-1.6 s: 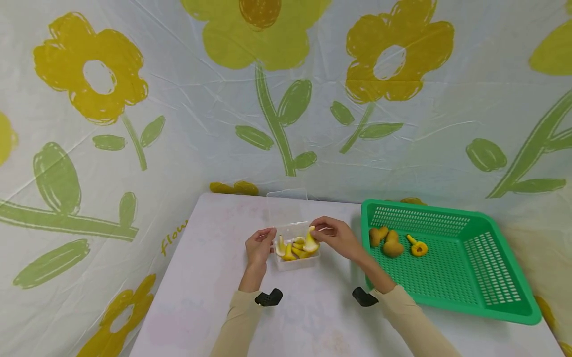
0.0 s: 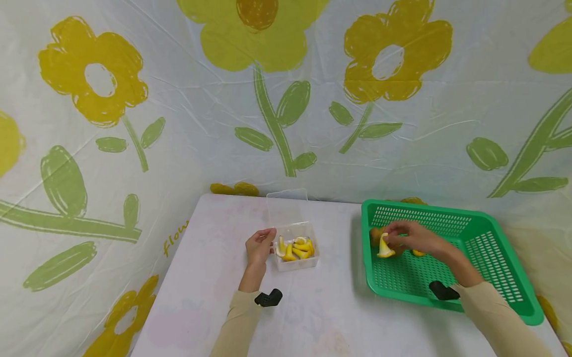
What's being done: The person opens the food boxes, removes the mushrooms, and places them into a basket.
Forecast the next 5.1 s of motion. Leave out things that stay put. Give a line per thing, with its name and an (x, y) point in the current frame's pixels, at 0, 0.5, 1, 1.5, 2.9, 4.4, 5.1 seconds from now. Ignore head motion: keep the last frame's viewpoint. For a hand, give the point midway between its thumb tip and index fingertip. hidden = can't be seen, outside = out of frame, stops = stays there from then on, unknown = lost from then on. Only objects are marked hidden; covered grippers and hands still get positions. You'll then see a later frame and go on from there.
yellow toy mushroom: (385, 247) (377, 259) stops
right hand: (394, 238) (384, 250) (381, 252) (381, 238) (322, 226) (288, 245) (302, 232)

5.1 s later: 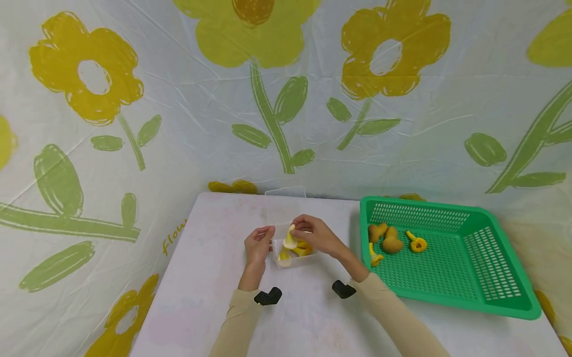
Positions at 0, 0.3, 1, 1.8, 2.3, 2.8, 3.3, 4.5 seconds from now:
yellow toy mushroom: (290, 239) (301, 237) (334, 233) (382, 240) (393, 256) (394, 262) stops
right hand: (301, 230) (312, 227) (345, 223) (394, 229) (402, 245) (397, 253) (392, 248) (352, 225)

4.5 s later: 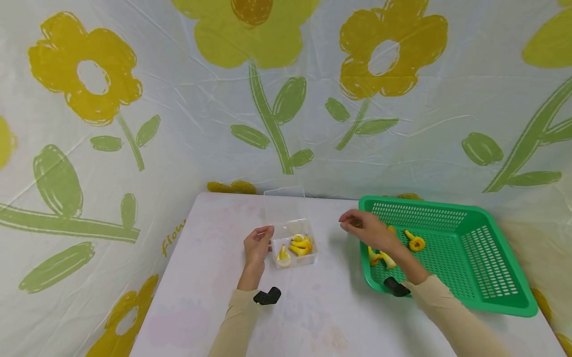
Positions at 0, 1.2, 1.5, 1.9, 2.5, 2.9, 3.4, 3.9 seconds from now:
yellow toy mushroom: (283, 256) (283, 254) (282, 254) (283, 250) (295, 242) (311, 238) (341, 232) (370, 230)
right hand: (350, 225) (292, 248) (288, 251) (289, 243) (305, 231) (323, 227) (353, 221) (384, 220)

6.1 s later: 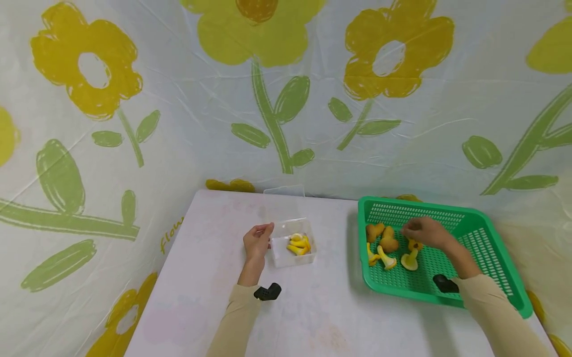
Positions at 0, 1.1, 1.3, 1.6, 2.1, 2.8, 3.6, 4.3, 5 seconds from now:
yellow toy mushroom: (297, 237) (297, 237) (297, 237) (297, 237) (297, 237) (294, 238) (297, 233) (321, 226) (361, 224)
right hand: (412, 233) (365, 215) (353, 216) (334, 221) (310, 230) (298, 240) (305, 226) (331, 218) (374, 214)

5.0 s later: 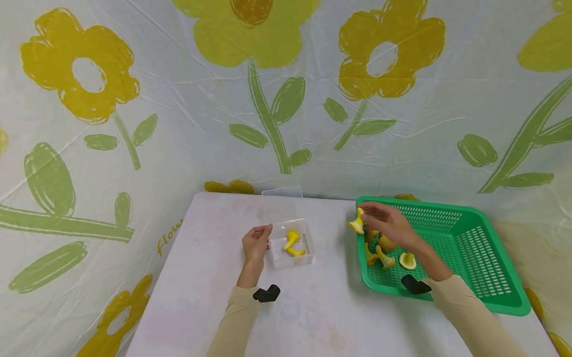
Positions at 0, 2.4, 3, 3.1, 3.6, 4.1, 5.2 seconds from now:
yellow toy mushroom: (357, 223) (427, 247) stops
right hand: (371, 214) (435, 235) (419, 222) (415, 221) (393, 214) (365, 213) (305, 229)

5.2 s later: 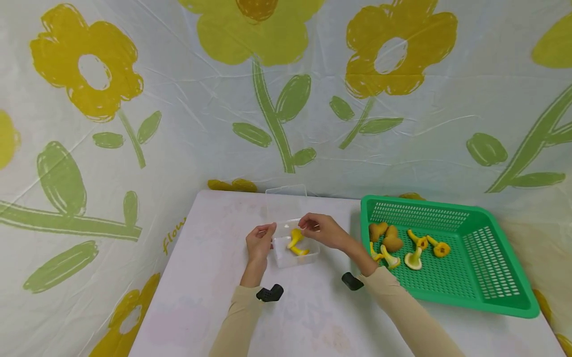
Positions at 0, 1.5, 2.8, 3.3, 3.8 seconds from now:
yellow toy mushroom: (299, 251) (296, 238) (363, 225) (395, 226) (421, 234)
right hand: (310, 230) (302, 234) (376, 217) (409, 219) (434, 227)

